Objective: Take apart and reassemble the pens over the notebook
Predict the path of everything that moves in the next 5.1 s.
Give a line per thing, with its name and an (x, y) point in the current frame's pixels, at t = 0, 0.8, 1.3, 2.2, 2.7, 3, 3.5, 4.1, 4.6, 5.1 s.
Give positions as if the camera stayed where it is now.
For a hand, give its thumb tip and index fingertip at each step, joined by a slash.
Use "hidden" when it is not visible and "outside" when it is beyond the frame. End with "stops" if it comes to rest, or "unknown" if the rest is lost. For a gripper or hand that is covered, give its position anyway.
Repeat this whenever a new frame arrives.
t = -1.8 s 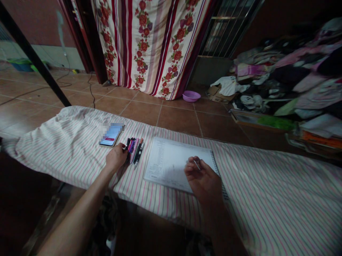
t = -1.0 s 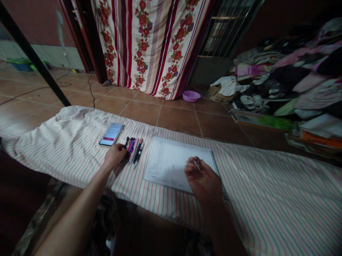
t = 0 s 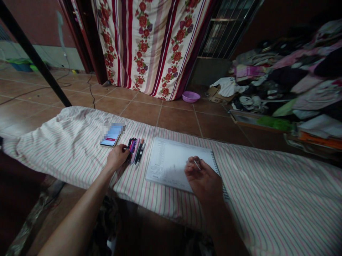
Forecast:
pink pen: (135, 151) (135, 151) (135, 151) (146, 146) (157, 150) (169, 156) (173, 160) (174, 161) (181, 165) (183, 167)
left hand: (128, 150)/(126, 148) (130, 148)/(130, 148) (136, 152)/(134, 153) (149, 147)/(148, 145) (160, 153)/(158, 150) (174, 160)/(170, 155) (177, 162)/(176, 158) (182, 163)/(179, 159) (178, 166)/(182, 164) (178, 170)/(179, 167)
right hand: (198, 161)/(198, 159) (197, 161)/(196, 158) (196, 160)/(197, 159) (193, 160)/(192, 159) (179, 162)/(177, 159) (185, 161)/(181, 161) (188, 163)/(186, 159) (189, 161)/(187, 161) (195, 161)/(193, 161) (187, 164)/(184, 162)

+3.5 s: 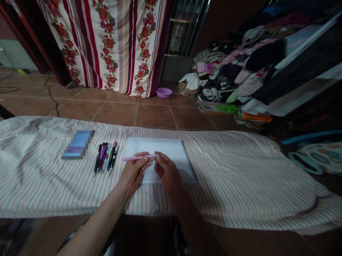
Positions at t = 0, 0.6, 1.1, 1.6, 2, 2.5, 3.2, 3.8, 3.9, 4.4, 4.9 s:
pink pen: (140, 158) (141, 159) (147, 161) (151, 162) (152, 160) (155, 159) (154, 162) (154, 161) (153, 160) (155, 163) (155, 163)
left hand: (149, 158)/(147, 154) (152, 158)/(150, 155) (147, 162)/(152, 159) (150, 166)/(152, 162) (150, 164)/(151, 161) (151, 165)/(153, 157) (150, 165)/(151, 166) (150, 163)/(151, 166) (149, 163)/(150, 165) (151, 166)/(151, 167) (152, 165)/(154, 170)
right hand: (157, 156)/(157, 153) (158, 155)/(158, 154) (163, 153)/(163, 153) (157, 157)/(156, 156) (157, 158)/(156, 156) (158, 156)/(158, 159) stops

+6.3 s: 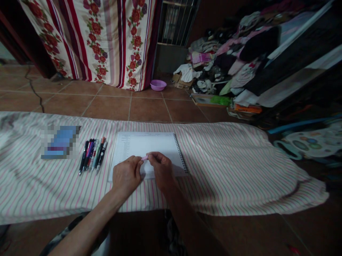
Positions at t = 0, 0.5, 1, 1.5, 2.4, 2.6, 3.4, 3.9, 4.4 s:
left hand: (140, 161)/(141, 163) (141, 160)/(141, 160) (133, 153)/(139, 157) (137, 157)/(139, 158) (135, 164)/(141, 155) (134, 163)/(141, 155) (141, 164)/(143, 159) (140, 163)/(141, 163) (138, 162)/(138, 162)
right hand: (148, 155)/(147, 156) (146, 155)/(146, 155) (159, 149)/(160, 151) (158, 150)/(158, 152) (153, 151)/(148, 153) (151, 151)/(148, 159) (148, 153)/(150, 168) (148, 154)/(151, 167) (146, 157)/(148, 167)

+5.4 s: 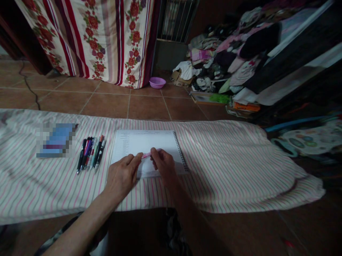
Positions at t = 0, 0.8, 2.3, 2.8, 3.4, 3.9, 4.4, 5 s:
right hand: (153, 148)/(152, 157) (150, 151)/(152, 155) (151, 153)/(154, 150) (152, 152)/(155, 147) stops

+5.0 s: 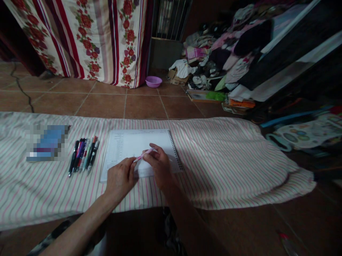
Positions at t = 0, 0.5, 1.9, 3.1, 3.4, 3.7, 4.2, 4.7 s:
right hand: (144, 154)/(149, 145) (144, 154)/(150, 145) (143, 155)/(148, 143) (142, 154)/(144, 152) (143, 155)/(143, 153) (143, 153)/(144, 157) (142, 154)/(145, 155) (144, 152)/(146, 154)

